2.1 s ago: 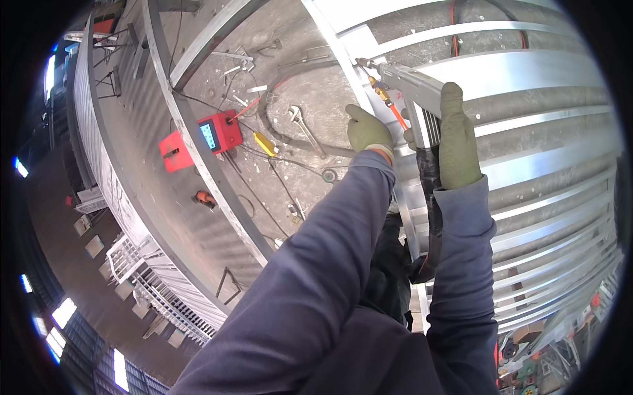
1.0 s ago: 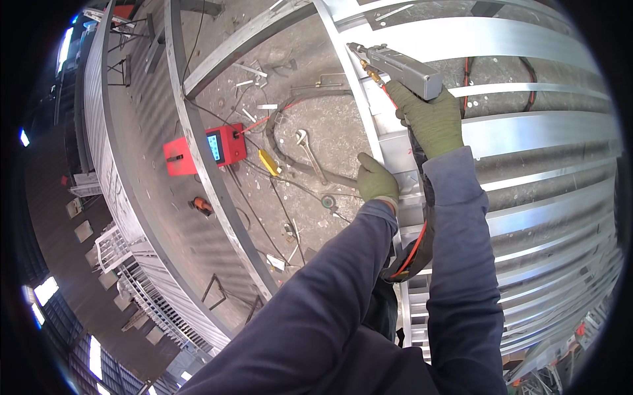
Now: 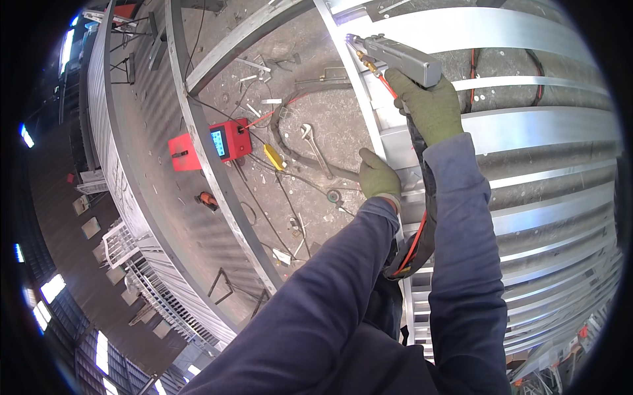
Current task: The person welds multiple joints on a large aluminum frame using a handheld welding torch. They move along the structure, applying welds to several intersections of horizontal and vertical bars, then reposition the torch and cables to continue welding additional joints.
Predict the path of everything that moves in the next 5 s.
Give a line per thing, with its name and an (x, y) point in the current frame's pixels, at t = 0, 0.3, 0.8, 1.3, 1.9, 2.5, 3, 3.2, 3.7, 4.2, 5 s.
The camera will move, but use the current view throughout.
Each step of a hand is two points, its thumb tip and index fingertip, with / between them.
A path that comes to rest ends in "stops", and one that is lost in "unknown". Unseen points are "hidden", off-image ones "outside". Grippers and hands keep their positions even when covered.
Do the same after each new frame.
gray handheld welding torch with cable: (403, 60) (402, 61) (404, 65) (408, 70) (412, 76) (414, 85) (415, 93) (416, 97) (427, 113) (432, 144) (428, 142)
right hand: (387, 73)/(399, 72) (386, 74)/(398, 76) (388, 78)/(400, 79) (393, 82)/(405, 87) (398, 90)/(405, 94) (399, 99)/(408, 103) (400, 107)/(409, 109) (402, 109)/(409, 111) (414, 129)/(419, 124) (420, 160)/(424, 147) (414, 159)/(420, 145)

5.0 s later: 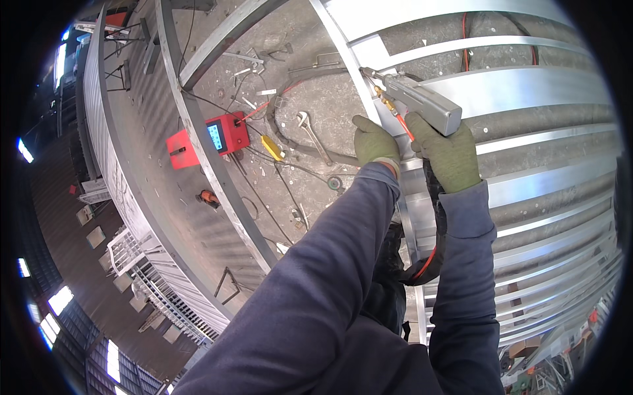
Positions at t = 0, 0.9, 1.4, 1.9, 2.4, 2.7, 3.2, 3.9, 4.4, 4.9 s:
gray handheld welding torch with cable: (421, 102) (422, 107) (427, 121) (442, 149) (439, 149) (439, 149) (445, 151) (437, 142) stops
left hand: (353, 115)/(372, 128) (353, 113)/(371, 126) (351, 114)/(373, 127) (354, 112)/(370, 125) (364, 119)/(360, 121) (359, 117)/(360, 121) (373, 164)/(390, 173) (372, 164)/(381, 173) stops
right hand: (408, 117)/(415, 107) (407, 122)/(414, 113) (417, 136)/(421, 123) (431, 166)/(432, 153) (430, 164)/(432, 149) (428, 168)/(432, 149) (431, 171)/(436, 146) (425, 162)/(428, 146) stops

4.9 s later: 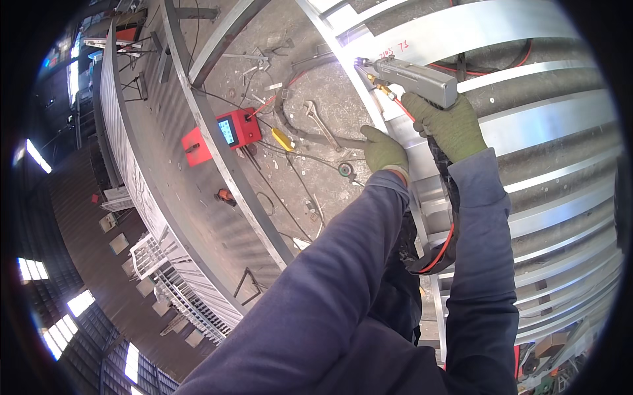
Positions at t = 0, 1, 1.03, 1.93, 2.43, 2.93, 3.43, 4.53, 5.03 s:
gray handheld welding torch with cable: (416, 81) (424, 97) (424, 97) (428, 112) (445, 152) (457, 195) (454, 196) (452, 202) (452, 204)
left hand: (361, 125)/(378, 139) (364, 121)/(376, 134) (363, 121)/(375, 134) (377, 128)/(369, 131) (367, 121)/(372, 131) (391, 181)/(408, 184) (389, 180)/(407, 183) stops
right hand: (405, 98)/(412, 93) (412, 114)/(418, 104) (412, 115)/(418, 105) (416, 130)/(424, 119) (433, 173)/(438, 162) (446, 216)/(449, 196) (442, 217)/(447, 194) (441, 220)/(447, 197) (442, 223)/(449, 201)

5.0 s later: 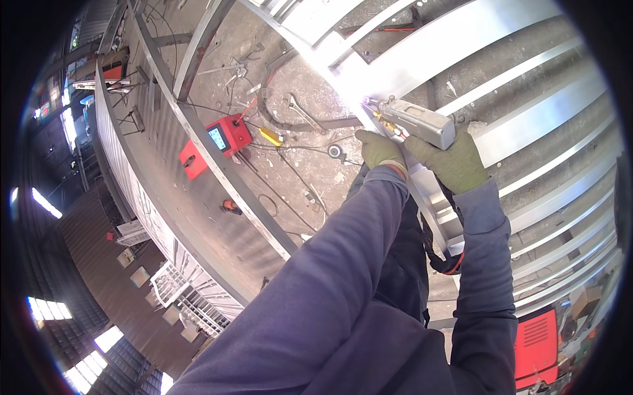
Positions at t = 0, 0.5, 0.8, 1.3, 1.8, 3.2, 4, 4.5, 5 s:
gray handheld welding torch with cable: (417, 121) (423, 128) (424, 133) (424, 141) (428, 148) (410, 121) (413, 120) (415, 123) (451, 164)
right hand: (410, 141)/(416, 124) (415, 146)/(427, 131) (417, 151)/(422, 132) (416, 158)/(423, 141) (419, 163)/(427, 148) (400, 138)/(406, 121) (403, 139)/(408, 123) (405, 141)/(414, 123) (438, 187)/(442, 166)

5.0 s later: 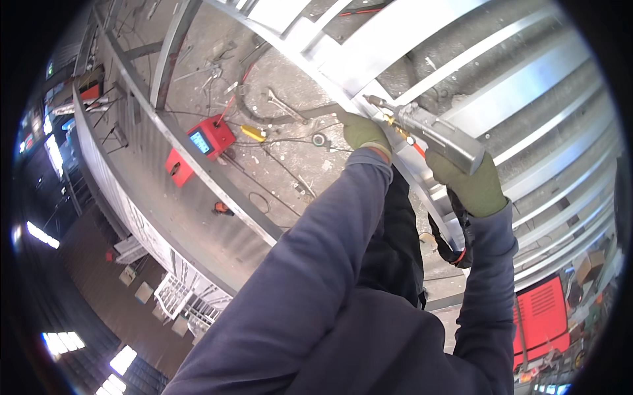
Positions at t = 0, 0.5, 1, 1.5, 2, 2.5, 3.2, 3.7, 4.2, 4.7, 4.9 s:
gray handheld welding torch with cable: (441, 136) (448, 160) (411, 105) (401, 93) (400, 92) (400, 89) (403, 91) (407, 94) (425, 102) (442, 104) (442, 110)
left hand: (344, 112)/(361, 113) (356, 129)/(380, 133) (340, 105)/(365, 105) (340, 110)/(365, 105) (338, 110)/(360, 106) (337, 108)/(361, 108) (336, 109)/(356, 108) (336, 110)/(357, 112) (336, 111)/(351, 117) (335, 126)/(347, 118) (331, 125)/(353, 117)
right hand: (430, 161)/(432, 139) (436, 180)/(441, 160) (395, 127)/(403, 102) (389, 113)/(397, 96) (389, 110)/(395, 94) (390, 107)/(391, 87) (394, 110)/(396, 92) (398, 113)/(402, 97) (418, 124)/(416, 104) (445, 142)/(440, 133) (444, 147)/(439, 131)

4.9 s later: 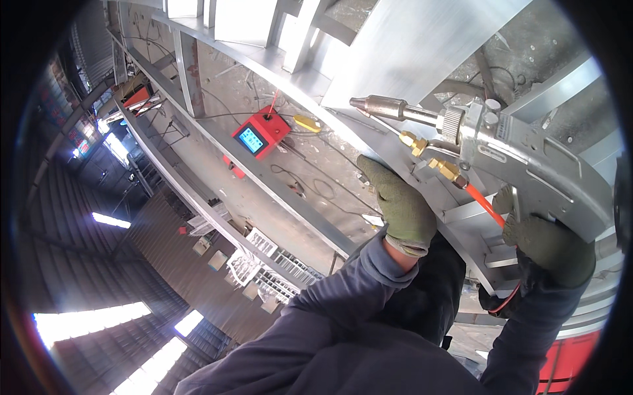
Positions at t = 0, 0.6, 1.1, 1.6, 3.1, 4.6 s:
gray handheld welding torch with cable: (519, 156) (556, 248) (496, 372) outside (489, 383) (539, 343)
left hand: (364, 162)/(397, 138) (401, 143)/(374, 120) (338, 195)/(339, 192) (412, 284)/(415, 263) (422, 369)/(437, 358) (518, 343)/(523, 332)

